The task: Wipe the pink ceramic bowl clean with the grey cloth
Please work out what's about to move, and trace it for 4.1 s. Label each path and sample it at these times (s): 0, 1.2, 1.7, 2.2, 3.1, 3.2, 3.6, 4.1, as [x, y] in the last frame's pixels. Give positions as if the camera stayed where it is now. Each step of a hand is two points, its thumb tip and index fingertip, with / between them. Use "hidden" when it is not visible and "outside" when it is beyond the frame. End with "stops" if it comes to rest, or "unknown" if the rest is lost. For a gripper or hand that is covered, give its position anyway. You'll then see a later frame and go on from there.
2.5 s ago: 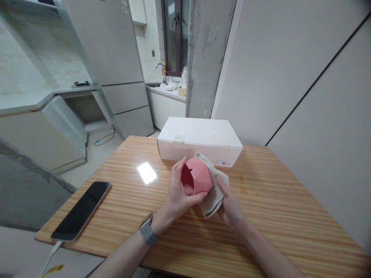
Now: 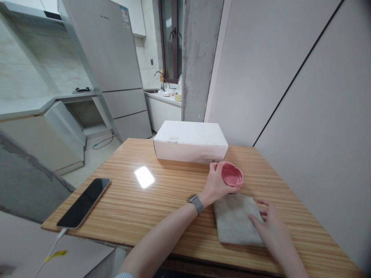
left hand: [241, 191]/[231, 164] [183, 211]/[182, 224] [185, 212]/[184, 225] stops
right hand: [251, 211]/[256, 203] [187, 216]/[185, 227] stops

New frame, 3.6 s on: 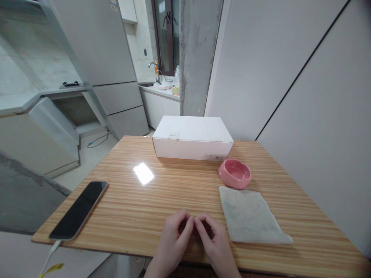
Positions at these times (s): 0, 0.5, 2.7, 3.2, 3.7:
pink ceramic bowl: [235, 173] [235, 173] [235, 173] [240, 173] [199, 168]
left hand: [194, 217]/[193, 231] [193, 218]/[193, 231] [199, 213]/[198, 226] [253, 193]/[227, 156] [208, 179]/[187, 153]

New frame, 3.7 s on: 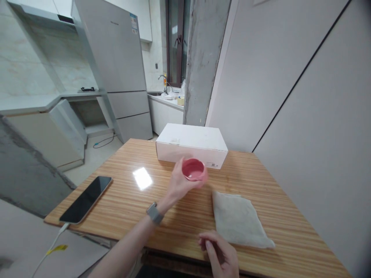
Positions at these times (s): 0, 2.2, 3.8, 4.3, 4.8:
pink ceramic bowl: [195, 171] [139, 165] stops
grey cloth: [239, 221] [125, 198] [120, 198] stops
left hand: [201, 182]/[185, 157] [116, 195]/[118, 187] unknown
right hand: [209, 241]/[200, 241] [217, 232]/[212, 239] unknown

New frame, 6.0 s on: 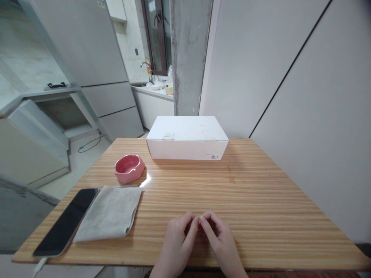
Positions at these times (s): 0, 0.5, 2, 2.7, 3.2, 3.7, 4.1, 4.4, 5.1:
pink ceramic bowl: [129, 168] [129, 168] [129, 168] [129, 168] [132, 166] [143, 168] [190, 170] stops
grey cloth: [111, 213] [111, 213] [111, 213] [111, 213] [111, 213] [111, 213] [111, 213] [111, 213] [115, 206]
left hand: [199, 218]/[200, 233] [198, 219]/[200, 232] [198, 219]/[200, 234] [199, 220]/[202, 233] [142, 169]/[125, 153] [151, 171]/[136, 154] [195, 179]/[187, 156] [199, 180]/[192, 158] [104, 241]/[125, 209]
right hand: [200, 217]/[200, 230] [199, 218]/[199, 230] [199, 219]/[199, 231] [199, 218]/[199, 230] [203, 216]/[199, 219] [203, 215]/[200, 218] [203, 216]/[200, 218] [203, 217]/[200, 218] [197, 221]/[194, 226]

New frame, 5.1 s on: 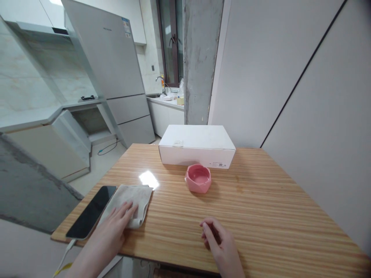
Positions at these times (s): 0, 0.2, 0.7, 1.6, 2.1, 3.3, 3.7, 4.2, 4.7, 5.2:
pink ceramic bowl: [198, 178] [198, 178] [198, 178] [203, 178] [199, 185] [196, 194] [195, 182] [190, 183] [195, 185] [194, 199]
grey cloth: [130, 203] [137, 199] [202, 227] [228, 169] [204, 168] [204, 174] [207, 170] [201, 172] [208, 172] [201, 177]
left hand: [119, 234]/[137, 208] [139, 214]/[148, 203] [193, 259]/[217, 247] [208, 194]/[199, 165] [192, 169]/[198, 167] [198, 176]/[204, 172] [195, 171]/[205, 165] [189, 168]/[200, 169] [197, 172]/[205, 167] [195, 172]/[203, 177]
right hand: [203, 225]/[200, 231] [202, 219]/[197, 221] [209, 206]/[194, 217] [226, 169]/[224, 164] [205, 179]/[201, 169] [196, 187]/[193, 189] [197, 181]/[195, 177] [190, 191]/[186, 186] [197, 182]/[196, 181] [196, 194]/[196, 200]

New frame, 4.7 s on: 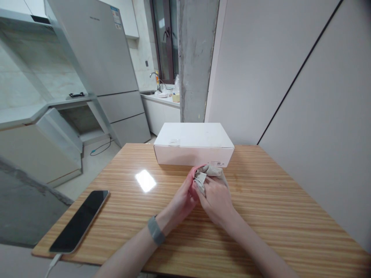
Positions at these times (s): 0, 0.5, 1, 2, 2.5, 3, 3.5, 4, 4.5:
pink ceramic bowl: [194, 187] [192, 202] [194, 190] [195, 191] [193, 205] [191, 201] [190, 198] [193, 193] [193, 199]
grey cloth: [209, 176] [202, 185] [208, 178] [207, 178] [203, 189] [207, 181] [202, 185] [206, 182] [203, 184]
left hand: [195, 173]/[203, 167] [192, 173]/[201, 177] [193, 174]/[203, 172] [193, 176]/[201, 174] [196, 178]/[203, 181] unknown
right hand: [195, 183]/[194, 182] [194, 197]/[194, 203] [194, 188]/[196, 191] [199, 190]/[197, 194] [197, 205]/[199, 210] [199, 196]/[195, 197] [195, 203]/[194, 202] [197, 197]/[195, 196] [195, 197]/[195, 200]

